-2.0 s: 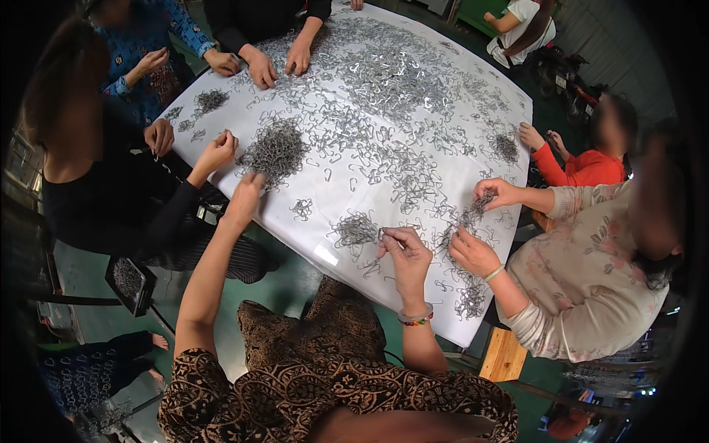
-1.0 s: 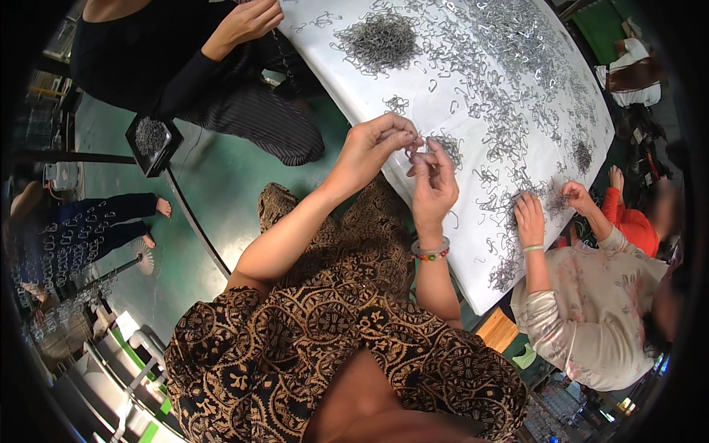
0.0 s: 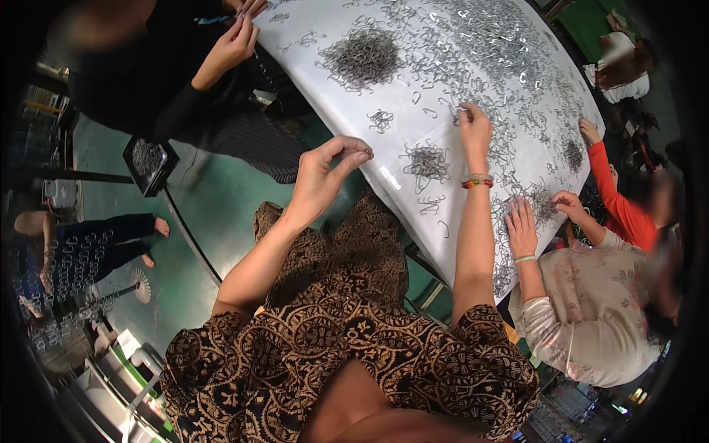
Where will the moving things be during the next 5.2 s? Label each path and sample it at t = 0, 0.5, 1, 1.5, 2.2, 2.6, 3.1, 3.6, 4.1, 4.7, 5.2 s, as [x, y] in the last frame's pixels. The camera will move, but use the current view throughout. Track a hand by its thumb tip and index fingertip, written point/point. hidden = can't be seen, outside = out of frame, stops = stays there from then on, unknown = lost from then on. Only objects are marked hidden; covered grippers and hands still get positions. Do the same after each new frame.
chain of linked metal hooks: [369, 154] [366, 151] [380, 156] [385, 159] [379, 154] [374, 163] [378, 165] [362, 130] [329, 141] [347, 171] [341, 178]
left hand: [361, 156]/[363, 151] [359, 154]/[362, 147] [371, 168]/[372, 160] [342, 96]/[343, 92] [360, 148]/[362, 144] [361, 147]/[363, 143] [375, 151]/[381, 146] [369, 139]/[365, 135] [324, 154]/[324, 145] [330, 159]/[333, 143] [320, 77]/[321, 73]
right hand: [454, 112]/[455, 108] [432, 116]/[431, 115] [386, 160]/[389, 159] [389, 164]/[390, 161] [386, 165]/[389, 166] [378, 174]/[382, 173] [382, 174]/[386, 171] [437, 95]/[431, 86] [405, 124]/[402, 121] [352, 168]/[356, 169] [349, 175]/[354, 175]

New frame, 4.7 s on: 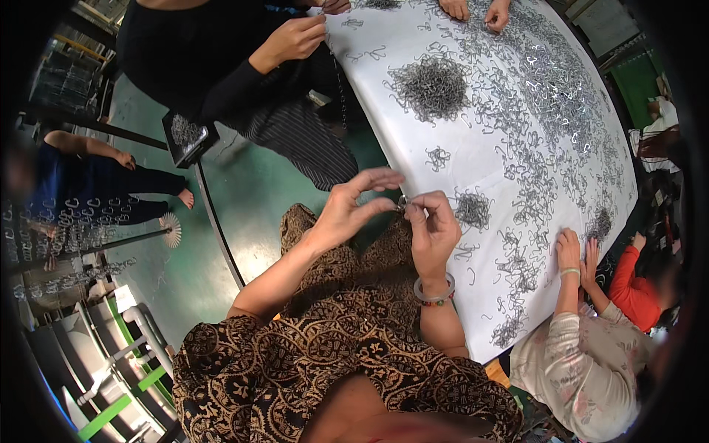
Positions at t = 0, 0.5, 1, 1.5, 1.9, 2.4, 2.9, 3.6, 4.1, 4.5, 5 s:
chain of linked metal hooks: [402, 205] [397, 211] [407, 207] [420, 198] [392, 188] [416, 189] [405, 199] [390, 209] [411, 202] [418, 194] [402, 197]
left hand: [389, 189]/[394, 174] [387, 96]/[388, 92] [408, 161]/[408, 156] [410, 192]/[413, 187] [386, 185]/[388, 179] [408, 187]/[410, 181] [398, 172]/[401, 157] [406, 104]/[406, 101] [411, 194]/[413, 185] [415, 191]/[415, 182] [401, 188]/[401, 185]
right hand: [408, 204]/[411, 205] [404, 210]/[409, 212] [410, 208]/[413, 211] [424, 199]/[434, 190] [468, 121]/[466, 121] [426, 189]/[422, 178] [431, 195]/[430, 187] [417, 201]/[413, 192] [424, 197]/[424, 186] [439, 194]/[446, 173] [515, 173]/[515, 175]

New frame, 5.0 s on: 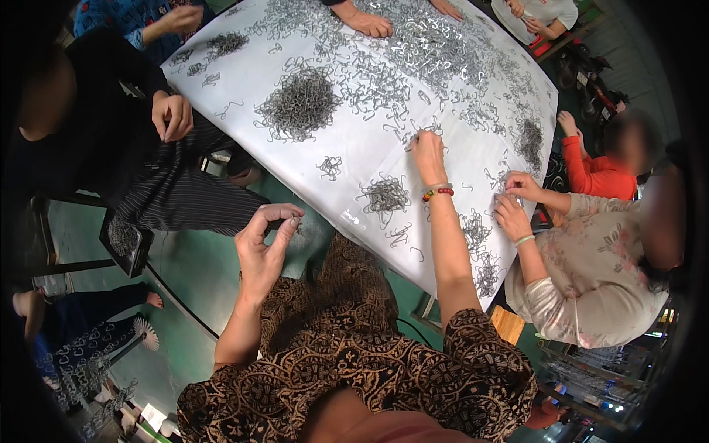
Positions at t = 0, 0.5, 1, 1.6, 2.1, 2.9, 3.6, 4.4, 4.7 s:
chain of linked metal hooks: [299, 225] [314, 218] [305, 232] [302, 233] [311, 214] [297, 217] [305, 223] [303, 251] [297, 236]
left hand: [294, 218]/[293, 215] [310, 220]/[307, 210] [283, 188]/[283, 175] [279, 127]/[278, 123] [302, 212]/[299, 205] [287, 215]/[289, 211] [299, 216]/[299, 211] [269, 160]/[272, 153] [271, 154]/[270, 149]
right hand: [416, 138]/[418, 140] [327, 208]/[299, 177] [326, 215]/[320, 208] [312, 224]/[308, 216] [318, 210]/[317, 201] [417, 145]/[414, 130] [334, 215]/[335, 210] [314, 252]/[316, 248] [309, 246]/[312, 244]

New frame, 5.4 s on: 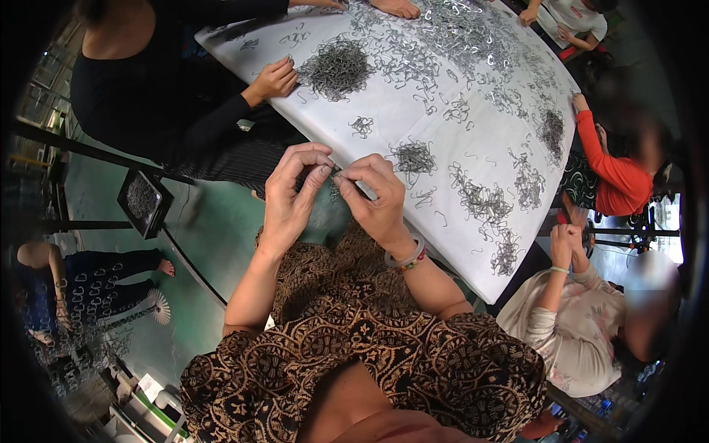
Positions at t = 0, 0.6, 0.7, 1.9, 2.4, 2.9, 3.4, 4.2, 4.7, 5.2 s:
chain of linked metal hooks: [335, 179] [315, 177] [316, 176] [330, 175] [337, 173] [336, 169] [325, 166] [339, 165] [352, 160] [333, 172]
left hand: [328, 166]/[328, 161] [306, 170]/[308, 168] [306, 170]/[308, 168] [294, 105]/[299, 98] [314, 135]/[317, 131] [325, 155]/[327, 152] [312, 158]/[312, 155] [332, 169]/[332, 161] [349, 172]/[346, 160] [315, 90]/[311, 91]
right hand: [339, 181]/[344, 178] [463, 124]/[464, 122] [463, 124]/[464, 122] [340, 178]/[344, 175] [344, 171]/[348, 168] [357, 168]/[359, 162] [475, 133]/[473, 128] [420, 143]/[416, 140] [361, 159]/[374, 146] [359, 162]/[377, 150]

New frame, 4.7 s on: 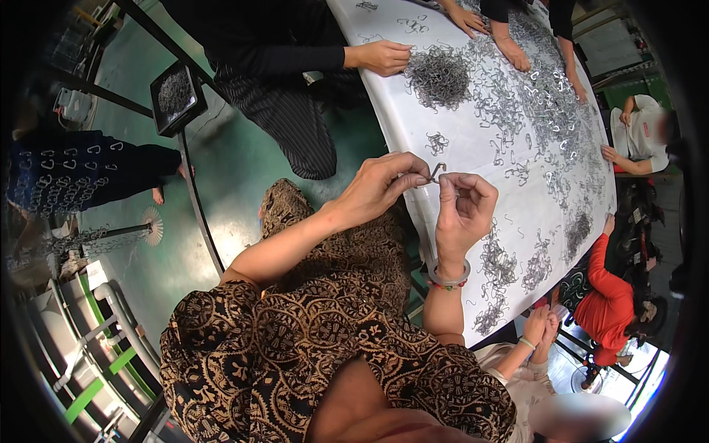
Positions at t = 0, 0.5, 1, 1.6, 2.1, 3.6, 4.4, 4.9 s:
chain of linked metal hooks: [432, 176] [415, 180] [409, 177] [409, 187] [437, 175] [434, 173] [409, 187] [425, 178]
left hand: [422, 184]/[424, 171] [411, 84]/[406, 83] [417, 75]/[416, 73] [433, 158]/[433, 157] [436, 168]/[438, 162] [424, 173]/[424, 165] [424, 102]/[425, 98] [427, 169]/[428, 161]
right hand: [441, 181]/[460, 178] [442, 184]/[466, 184] [440, 171]/[465, 168] [437, 183]/[455, 180] [448, 184]/[455, 174] [436, 176]/[450, 168] [411, 194]/[428, 184] [422, 180]/[439, 172]

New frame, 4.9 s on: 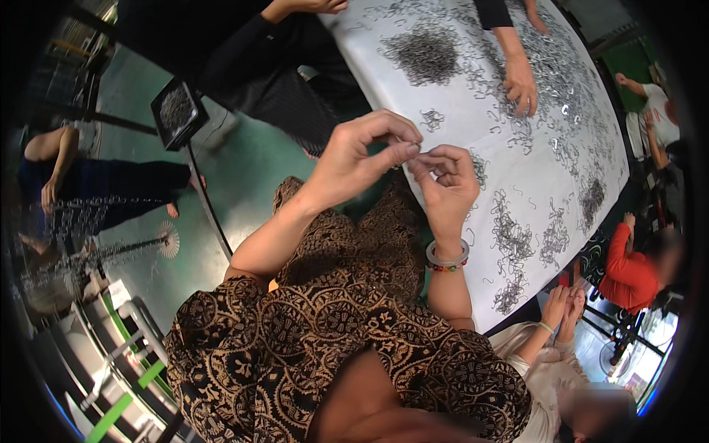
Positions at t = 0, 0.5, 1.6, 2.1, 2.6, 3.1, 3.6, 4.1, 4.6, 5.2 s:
flat metal hook: hidden hidden hidden hidden hidden hidden hidden [439, 161] [472, 180] [418, 181]
left hand: [410, 150]/[411, 141] [404, 135]/[404, 128] unknown
right hand: [411, 163]/[428, 152] [412, 158]/[422, 143] [473, 80]/[477, 67] [483, 53]/[489, 39] [531, 82]/[537, 62] [519, 119]/[533, 106] [420, 212]/[430, 198] [440, 168]/[450, 157] [471, 189]/[480, 181] [416, 190]/[422, 182]

